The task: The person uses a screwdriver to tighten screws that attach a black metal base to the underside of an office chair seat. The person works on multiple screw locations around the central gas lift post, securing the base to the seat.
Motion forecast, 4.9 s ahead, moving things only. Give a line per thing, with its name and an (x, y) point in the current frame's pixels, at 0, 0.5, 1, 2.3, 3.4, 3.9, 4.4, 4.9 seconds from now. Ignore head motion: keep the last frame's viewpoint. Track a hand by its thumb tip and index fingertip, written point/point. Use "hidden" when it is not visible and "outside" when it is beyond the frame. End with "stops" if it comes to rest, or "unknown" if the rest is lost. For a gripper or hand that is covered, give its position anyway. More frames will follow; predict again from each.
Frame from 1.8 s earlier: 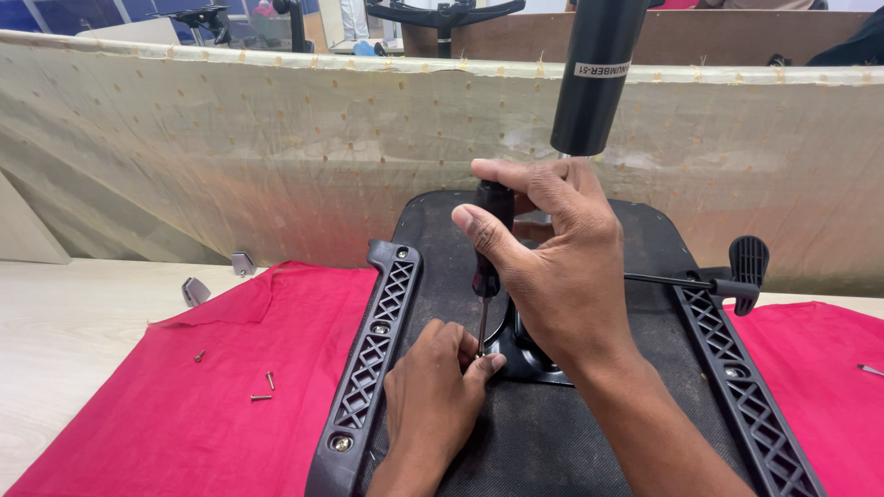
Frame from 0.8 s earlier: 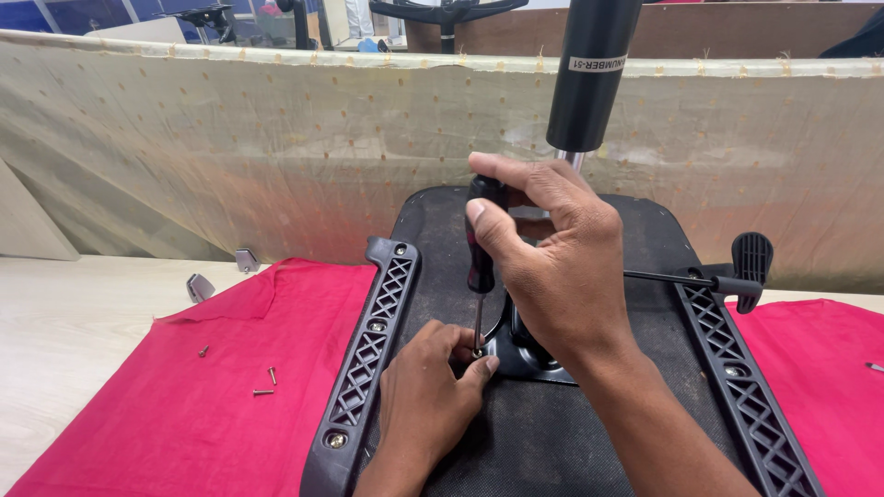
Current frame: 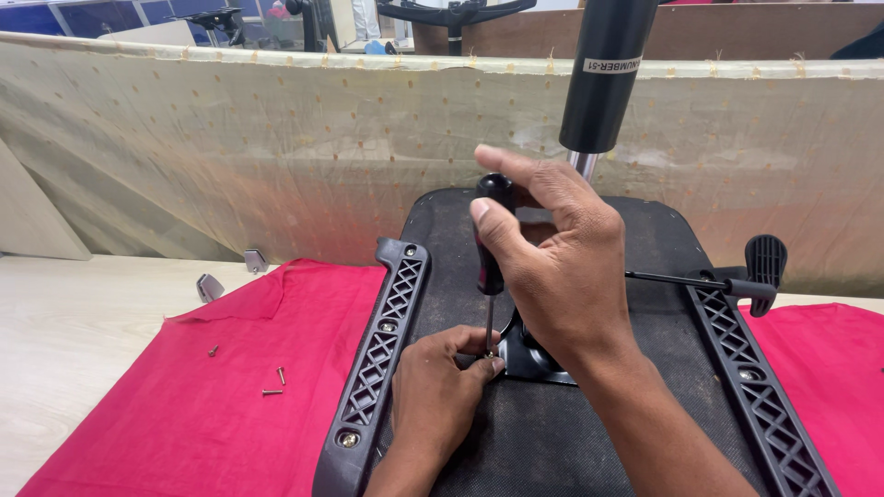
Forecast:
right hand: (476, 210)/(479, 160) (487, 212)/(483, 172) (485, 220)/(475, 175) (472, 214)/(478, 178) (473, 220)/(480, 160) (478, 223)/(475, 169) (472, 218)/(475, 168) (463, 226)/(472, 174)

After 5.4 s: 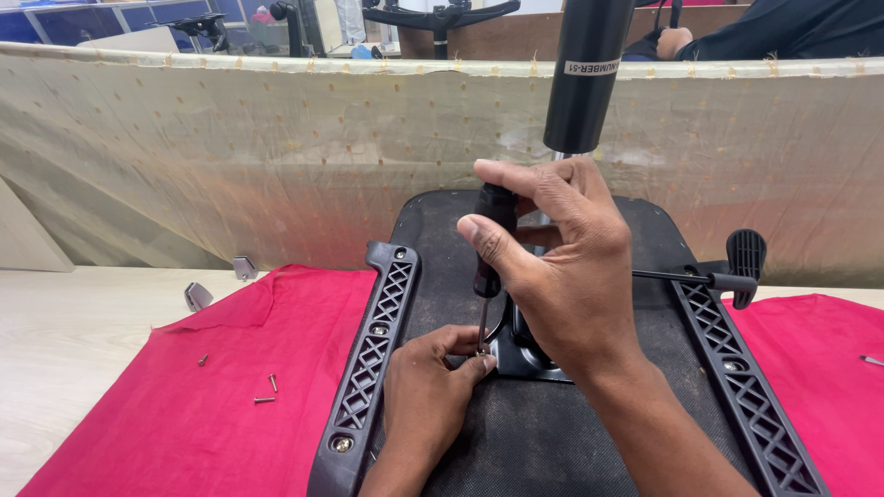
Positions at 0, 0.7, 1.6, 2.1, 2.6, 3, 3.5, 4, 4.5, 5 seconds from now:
black-handled screwdriver: (488, 273) (489, 275) (489, 275) (484, 268) (468, 270) (475, 269) (477, 271) (480, 274) (553, 255) (620, 288)
silver screw: (481, 352) (480, 355) (481, 360) (480, 350) (476, 347) (479, 351) (479, 349) (484, 347) (464, 340) (439, 323)
left hand: (490, 359)/(485, 333) (487, 362)/(484, 330) (492, 367)/(486, 328) (497, 358)/(481, 332) (503, 356)/(482, 328) (490, 355)/(486, 335) (496, 357)/(482, 333) (502, 354)/(487, 337) (474, 340)/(459, 320) (462, 335)/(415, 291)
right hand: (465, 226)/(476, 171) (470, 224)/(481, 171) (464, 220)/(475, 165) (469, 216)/(476, 162) (453, 222)/(447, 167) (459, 220)/(454, 168) (470, 227)/(465, 172) (473, 228)/(471, 163) (558, 220)/(600, 140) (626, 248)/(679, 178)

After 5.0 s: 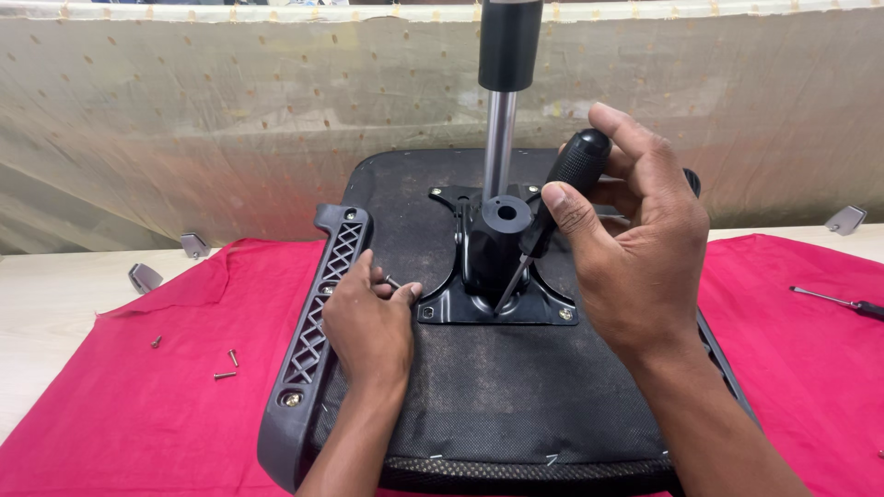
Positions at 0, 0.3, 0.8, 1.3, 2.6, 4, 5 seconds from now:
black-handled screwdriver: (544, 226) (575, 226) (628, 230) (615, 223) (603, 239) (610, 232) (596, 229)
silver screw: (392, 283) (411, 272) (422, 290) stops
left hand: (415, 292)/(366, 254) (403, 283)/(385, 243) (492, 305)/(483, 292) (559, 312)/(559, 280) (578, 300)/(565, 294) (578, 303)/(568, 299) (569, 304)/(558, 300)
right hand: (548, 187)/(590, 114) (581, 187)/(625, 115) (627, 191)/(672, 120) (612, 193)/(650, 121) (606, 161)/(620, 153) (591, 160)/(641, 133) (611, 184)/(621, 137)

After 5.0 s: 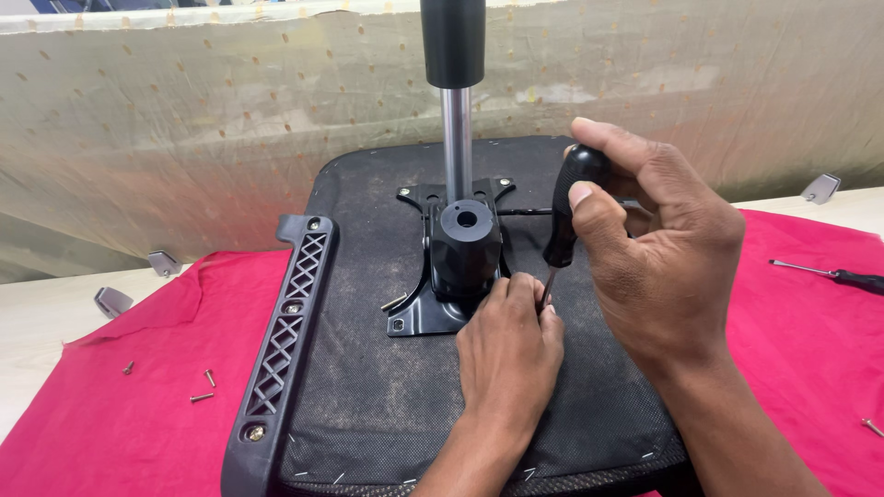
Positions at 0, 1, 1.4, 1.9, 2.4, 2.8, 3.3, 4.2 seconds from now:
right hand: (576, 186)/(584, 134) (546, 189)/(573, 136) (553, 193)/(577, 140) (551, 198)/(576, 134) (570, 180)/(589, 118) (583, 177)/(591, 113) (606, 183)/(605, 126) (581, 175)/(586, 138)

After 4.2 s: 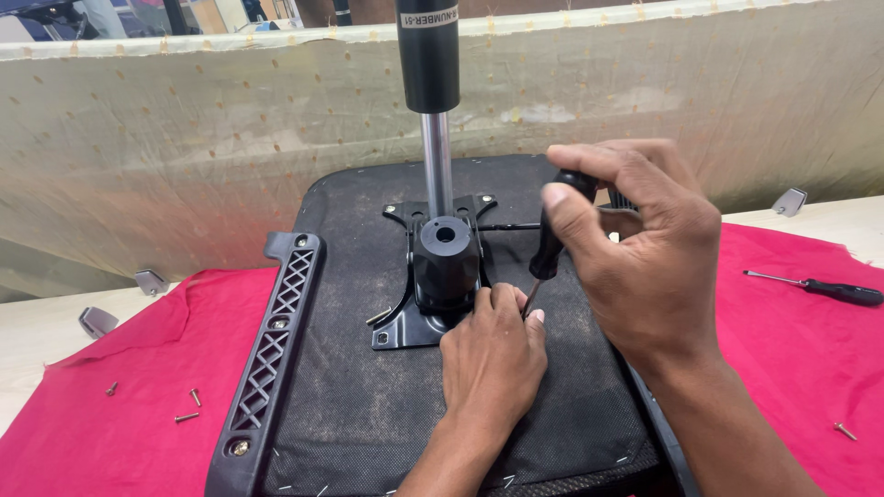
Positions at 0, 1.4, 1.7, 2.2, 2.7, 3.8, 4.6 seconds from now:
black-handled screwdriver: (548, 251) (553, 249) (556, 250) (567, 254) (579, 254) (565, 256) (567, 251)
silver screw: hidden hidden hidden hidden (548, 328) (528, 331) (530, 332)
left hand: (540, 315)/(517, 311) (530, 324)/(523, 310) (527, 326)/(529, 312) (538, 330)/(536, 309) (546, 327)/(540, 314) (536, 333)/(533, 315) (538, 333)/(537, 313)
right hand: (553, 192)/(557, 157) (549, 189)/(562, 143) (555, 195)/(566, 157) (556, 189)/(578, 140) (575, 197)/(587, 150) (566, 191)/(584, 155) (591, 172)/(597, 138)

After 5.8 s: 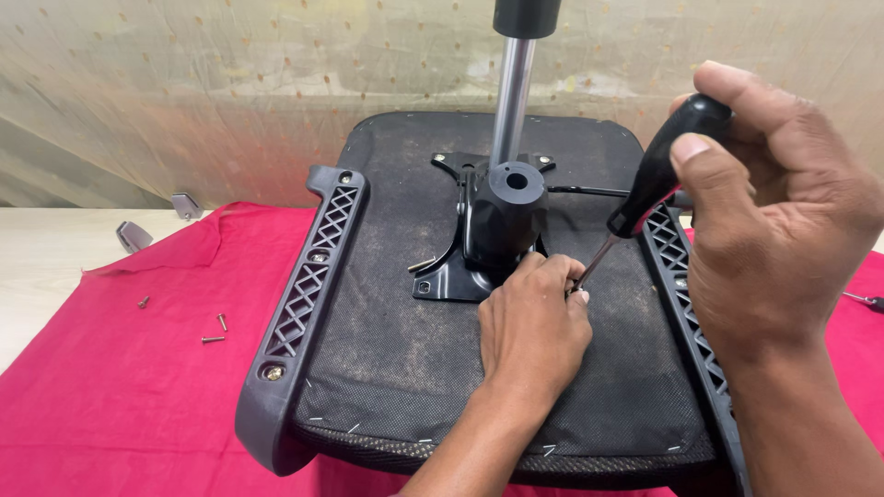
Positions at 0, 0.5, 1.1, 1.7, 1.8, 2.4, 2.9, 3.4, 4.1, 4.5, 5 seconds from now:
right hand: (680, 143)/(704, 93) (644, 134)/(680, 73) (654, 130)/(694, 79) (657, 120)/(674, 77) (646, 126)/(678, 80) (674, 126)/(682, 80) (684, 120)/(678, 88) (685, 118)/(693, 85) (677, 130)/(701, 96) (670, 133)/(696, 94) (681, 125)/(740, 72)

